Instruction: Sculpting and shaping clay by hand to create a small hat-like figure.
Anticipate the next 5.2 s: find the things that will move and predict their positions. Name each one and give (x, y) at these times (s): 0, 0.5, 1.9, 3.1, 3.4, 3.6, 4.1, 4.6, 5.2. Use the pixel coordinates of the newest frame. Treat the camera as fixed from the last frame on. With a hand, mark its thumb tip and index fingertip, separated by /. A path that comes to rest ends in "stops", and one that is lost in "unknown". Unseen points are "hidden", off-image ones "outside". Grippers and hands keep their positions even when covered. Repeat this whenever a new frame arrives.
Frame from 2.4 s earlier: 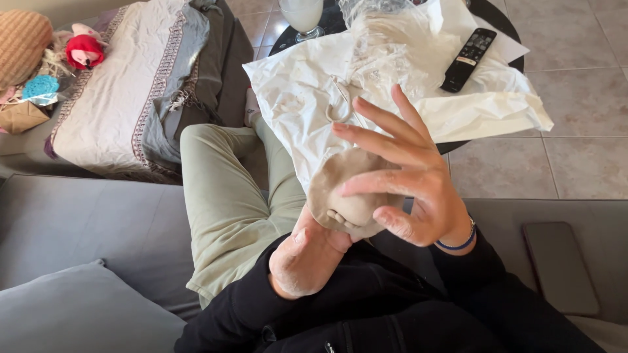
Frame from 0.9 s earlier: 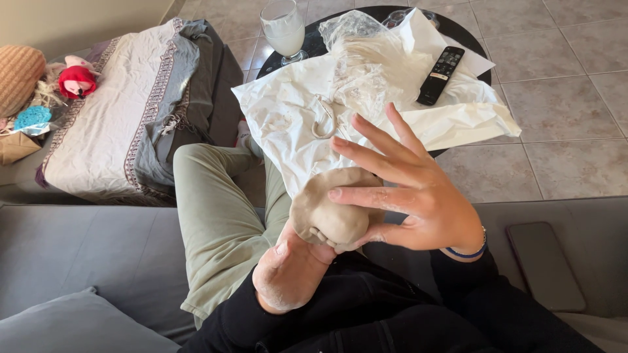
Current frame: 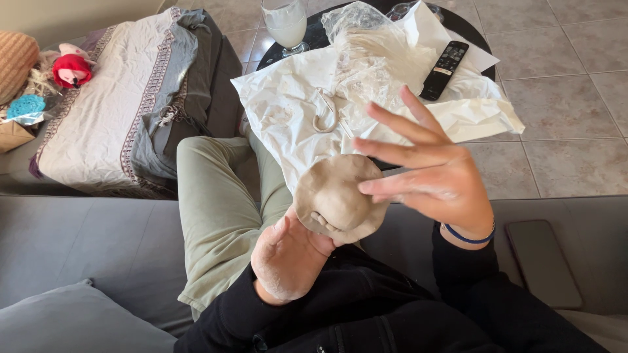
small clay hat: (339, 199) (342, 201) (356, 210) (358, 223) (319, 183) (316, 182) (318, 187) (322, 187) (318, 182)
left hand: (281, 221)/(326, 181) (299, 215)/(330, 174) (324, 233)/(348, 192) (291, 201)/(346, 203) (258, 229)/(301, 171) (265, 254)/(300, 168) (283, 271)/(312, 173) (288, 234)/(311, 171) (268, 237)/(311, 174)
right hand: (378, 206)/(364, 191) (358, 246)/(328, 204) (385, 241)/(344, 207) (393, 225)/(372, 209) (349, 247)/(339, 153) (329, 229)/(339, 139) (319, 232)/(330, 161) (330, 213)/(325, 163) (325, 212)/(325, 179)

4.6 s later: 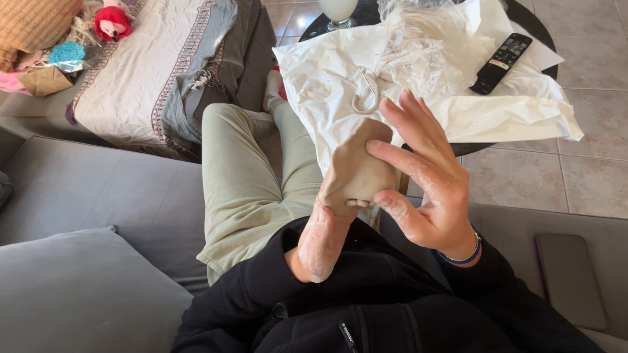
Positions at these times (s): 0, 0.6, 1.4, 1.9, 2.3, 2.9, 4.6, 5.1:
small clay hat: (361, 170) (357, 164) (358, 168) (361, 172) (372, 171) (383, 171) (386, 163) (382, 167)
left hand: (323, 212)/(349, 153) (302, 211)/(348, 156) (311, 229)/(344, 155) (301, 221)/(356, 150) (289, 193)/(355, 147) (285, 180)/(368, 139) (287, 167)/(374, 133) (281, 166)/(370, 135)
right hand: (373, 195)/(373, 143) (365, 194)/(369, 160) (376, 191)/(373, 141) (378, 197)/(358, 160) (394, 219)/(397, 154) (415, 153)/(397, 126) unknown

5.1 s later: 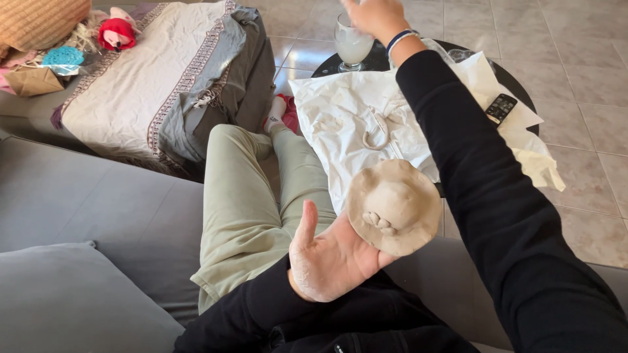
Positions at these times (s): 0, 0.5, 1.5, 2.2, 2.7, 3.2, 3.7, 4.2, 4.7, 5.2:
small clay hat: (394, 207) (380, 193) (361, 175) (366, 176) (367, 175) (375, 181) (393, 197) (394, 197) (386, 191) (412, 217)
left hand: (302, 197)/(382, 176) (300, 187)/(374, 169) (292, 182)/(354, 153) (290, 190)/(352, 150) (291, 186)/(358, 153) (294, 186)/(360, 153) (307, 190)/(376, 165) (310, 199)/(377, 171) (302, 198)/(371, 162) (320, 208)/(388, 190)

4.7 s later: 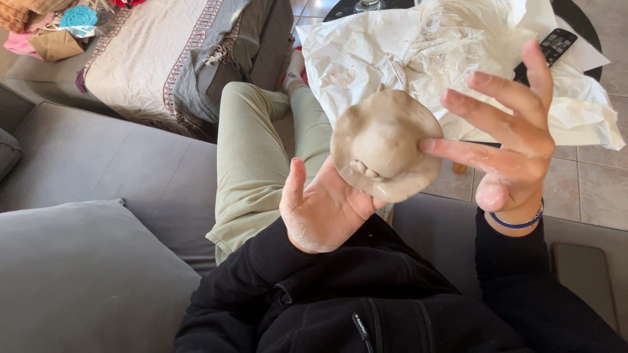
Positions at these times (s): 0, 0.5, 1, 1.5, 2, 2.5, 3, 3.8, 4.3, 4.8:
small clay hat: (387, 146) (418, 175) (412, 171) (421, 181) (429, 190) (431, 192) (438, 200) (407, 165) (387, 142) (371, 137)
left hand: (291, 156)/(372, 116) (315, 167)/(394, 147) (304, 162)/(388, 151) (313, 167)/(396, 158) (331, 171)/(406, 162) (336, 168)/(425, 157) (343, 165)/(424, 167) (311, 158)/(396, 125) (300, 165)/(372, 113) (283, 166)/(356, 107)
right hand: (498, 204)/(427, 144) (514, 189)/(421, 127) (592, 176)/(450, 142) (585, 179)/(454, 142) (547, 168)/(426, 151) (568, 187)/(427, 166) (580, 187)/(426, 180) (613, 212)/(460, 168) (497, 259)/(407, 193) (462, 237)/(404, 171)

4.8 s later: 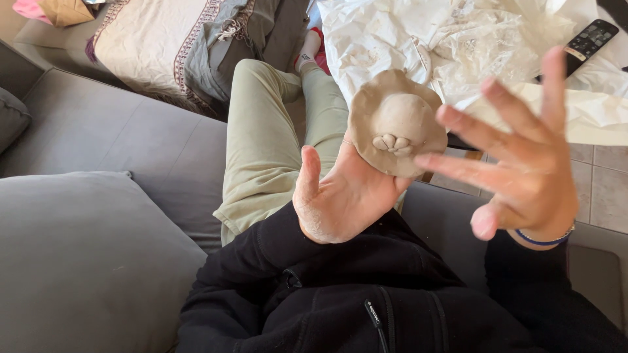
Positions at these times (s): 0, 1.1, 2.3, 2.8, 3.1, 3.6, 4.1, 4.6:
small clay hat: (397, 124) (405, 126) (446, 157) (396, 120) (396, 122) (397, 124) (404, 130) (400, 125)
left hand: (303, 149)/(382, 91) (320, 169)/(388, 103) (343, 155)/(436, 123) (307, 158)/(375, 89) (303, 158)/(376, 89) (293, 158)/(375, 89) (307, 162)/(387, 100) (308, 164)/(381, 98)
right hand: (488, 236)/(426, 162) (466, 249)/(406, 162) (586, 178)/(455, 124) (538, 226)/(432, 159) (548, 246)/(432, 165) (508, 240)/(440, 161) (491, 244)/(426, 168) (425, 235)/(393, 159)

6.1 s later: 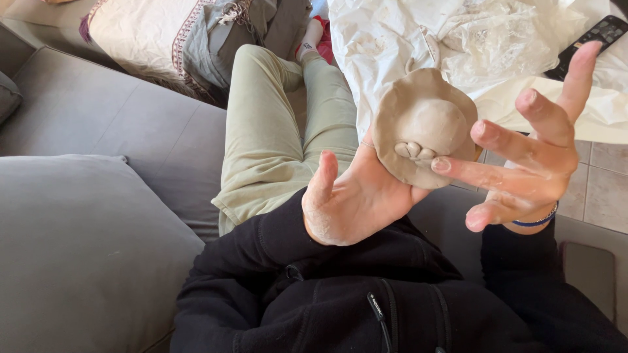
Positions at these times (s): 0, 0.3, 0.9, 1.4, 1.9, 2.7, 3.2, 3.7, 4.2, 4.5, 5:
small clay hat: (426, 128) (427, 129) (429, 135) (450, 146) (441, 141) (441, 137) (446, 141) (456, 157) (452, 147) (443, 139) (413, 121)
left hand: (322, 152)/(408, 96) (318, 149)/(406, 96) (343, 181)/(414, 100) (366, 198)/(436, 112) (346, 201)/(432, 107) (339, 186)/(429, 99) (353, 195)/(431, 101) (372, 196)/(439, 114) (369, 177)/(431, 109) (356, 178)/(420, 104) (319, 157)/(385, 83)
right hand: (472, 227)/(447, 166) (491, 241)/(446, 178) (485, 225)/(438, 153) (489, 214)/(439, 138) (558, 202)/(477, 112) (526, 210)/(462, 141) (538, 192)/(457, 113) (513, 213)/(444, 131) (533, 216)/(439, 156) (523, 222)/(431, 156) (477, 217)/(422, 148)

